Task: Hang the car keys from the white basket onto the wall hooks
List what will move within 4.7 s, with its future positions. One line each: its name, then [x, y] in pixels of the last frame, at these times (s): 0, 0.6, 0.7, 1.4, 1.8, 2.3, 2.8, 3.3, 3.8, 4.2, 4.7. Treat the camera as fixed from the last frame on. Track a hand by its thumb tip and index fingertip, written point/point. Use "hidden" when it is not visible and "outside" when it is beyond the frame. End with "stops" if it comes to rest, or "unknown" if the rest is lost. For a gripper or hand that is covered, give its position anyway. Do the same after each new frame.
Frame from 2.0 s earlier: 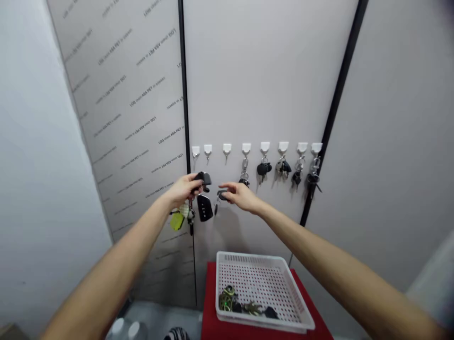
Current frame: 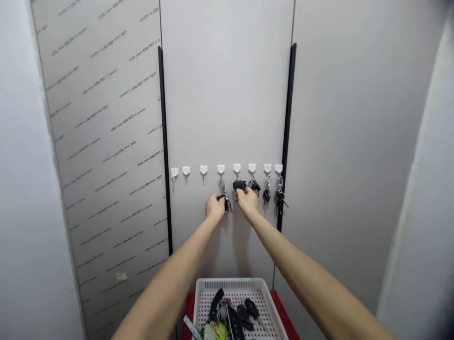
keys with silver clip: [224, 200] [217, 176] [220, 196] [244, 311] hidden hidden hidden hidden hidden hidden hidden
bunch of wide black-headed keys: [239, 185] [232, 181] [233, 203] [252, 309] hidden hidden hidden hidden hidden hidden hidden
bunch of black and silver keys: [255, 186] [255, 186] [255, 186] [255, 186] [255, 186] [257, 183] [263, 179] [247, 285] hidden hidden hidden
dark keys with small clasp: [267, 193] [267, 193] [267, 193] [267, 193] [268, 192] [275, 186] [267, 190] [249, 302] hidden hidden hidden
keys with silver clip and large ring: [279, 195] [279, 195] [279, 195] [279, 195] [279, 195] [279, 195] [279, 195] [279, 195] [280, 193] [281, 189] [256, 276]
left hand: [222, 198]/[223, 198] [213, 170]/[216, 169] [217, 188]/[220, 187] [238, 306]/[242, 306] [249, 220]/[246, 215] [254, 184]/[256, 190] [261, 180]/[262, 187] [243, 283]/[243, 294] [236, 304]/[237, 309] [230, 301]/[232, 299] [215, 300]/[218, 298]
right hand: [238, 188]/[236, 189] [234, 188]/[233, 191] [236, 209]/[234, 211] [259, 313]/[255, 310] [269, 199]/[270, 193] [279, 178]/[274, 179] [272, 187]/[266, 189] [257, 303]/[251, 305] [281, 199]/[284, 195] [282, 186]/[281, 190] [258, 270]/[258, 275]

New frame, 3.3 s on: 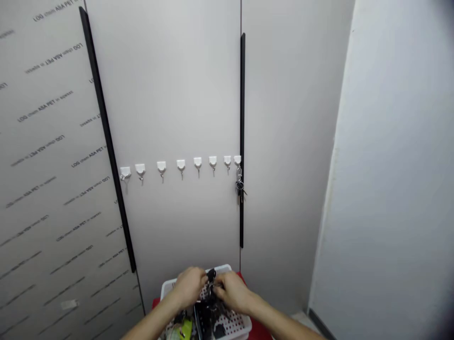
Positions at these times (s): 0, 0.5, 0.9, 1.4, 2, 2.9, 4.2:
keys with silver clip and large ring: [240, 186] [239, 183] [239, 178] [214, 267] hidden hidden hidden
left hand: [206, 276]/[206, 286] [199, 299]/[201, 302] [192, 298]/[196, 294] [177, 302]/[181, 298] [178, 268]/[181, 282] [177, 268]/[176, 287] [190, 304]/[188, 291]
right hand: [219, 291]/[214, 295] [239, 188]/[242, 185] [238, 177]/[239, 180] [217, 260]/[219, 265] [206, 265]/[212, 280] [175, 283]/[187, 300] outside/[184, 329]

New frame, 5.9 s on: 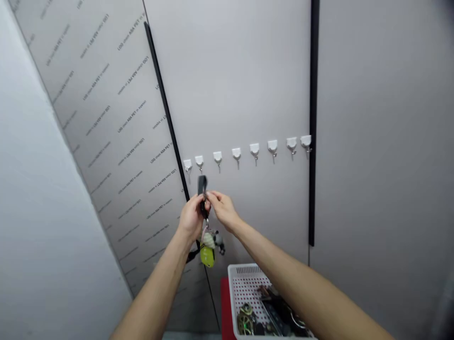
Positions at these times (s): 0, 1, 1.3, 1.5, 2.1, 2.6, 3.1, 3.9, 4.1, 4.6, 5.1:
lanyard keychain with neon tag and charms: [206, 231] [192, 200] [192, 205] [195, 210] [197, 216] stops
car fob with leather strap: [273, 314] [273, 314] [273, 314] [273, 314] [273, 314] [273, 314] [274, 313] [255, 303] [245, 295] [206, 204] [207, 203]
left hand: [203, 196]/[204, 203] [184, 173]/[183, 178] [181, 175]/[186, 178] [185, 179]/[188, 182] [189, 210]/[188, 206] [259, 304]/[265, 297] [263, 296]/[259, 283] [250, 276]/[253, 274] [250, 267]/[251, 267] [203, 185]/[207, 188] [204, 185]/[208, 187]

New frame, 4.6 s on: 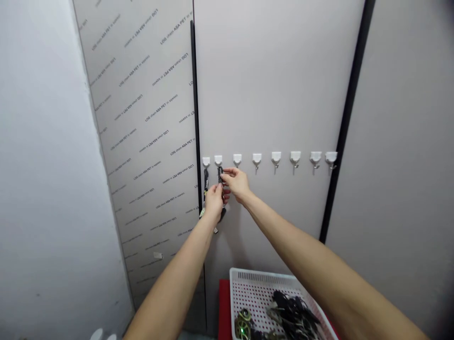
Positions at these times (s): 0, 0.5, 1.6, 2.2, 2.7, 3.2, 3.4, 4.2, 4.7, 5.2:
keys with silver clip and large ring: hidden hidden hidden hidden [270, 306] [267, 298] [266, 297] [260, 283] [235, 191] [235, 189]
left hand: [223, 184]/[226, 188] [221, 185]/[225, 186] [284, 331]/[292, 325] [277, 306]/[276, 308] [268, 296]/[267, 300] [267, 294]/[265, 292] [263, 290]/[262, 288] [265, 278]/[260, 272] [239, 197]/[235, 185] [237, 195]/[236, 184]
right hand: [222, 176]/[223, 173] [220, 176]/[220, 174] [309, 337]/[299, 330] [297, 327]/[288, 314] [285, 321]/[280, 309] [277, 290]/[274, 293] [274, 294]/[268, 292] [259, 265]/[253, 264] [235, 177]/[235, 179] [236, 178]/[237, 183]

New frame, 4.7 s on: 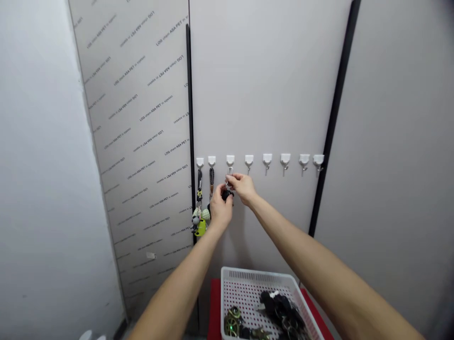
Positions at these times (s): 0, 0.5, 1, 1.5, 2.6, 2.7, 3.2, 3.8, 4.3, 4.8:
keys with silver clip: hidden hidden hidden hidden hidden hidden [261, 272] [247, 260] [250, 188] [246, 186]
left hand: [230, 197]/[227, 185] [229, 195]/[228, 184] [230, 232]/[229, 219] [273, 311]/[283, 307] [247, 289]/[248, 284] [247, 295]/[250, 290] [254, 281]/[255, 273] [256, 237]/[259, 233] [254, 197]/[257, 188] [248, 208]/[250, 198]
right hand: [227, 177]/[226, 180] [228, 178]/[229, 183] [273, 268]/[268, 265] [293, 311]/[284, 299] [279, 281]/[274, 271] [276, 274]/[272, 265] [269, 262]/[266, 253] [255, 249]/[251, 252] [252, 173]/[250, 177] [253, 182]/[251, 181]

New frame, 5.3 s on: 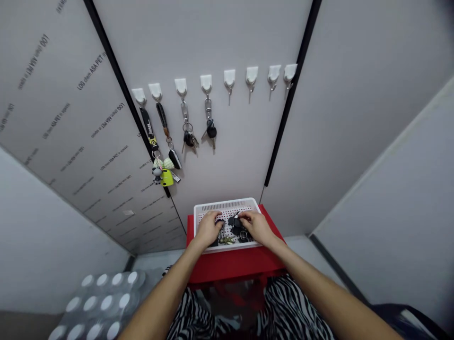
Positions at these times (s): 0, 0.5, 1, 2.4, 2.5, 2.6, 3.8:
bunch of black and silver keys: [219, 223] [217, 221] [216, 220] [227, 103] [227, 105] [227, 106] [230, 108]
left hand: [221, 222]/[223, 214] [219, 222]/[221, 220] [219, 219]/[220, 220] [223, 110]/[223, 101] [223, 113]/[222, 103] [223, 118]/[222, 106] [225, 223]/[230, 219]
right hand: [242, 217]/[236, 216] [239, 223]/[234, 220] [222, 223]/[219, 220] unknown

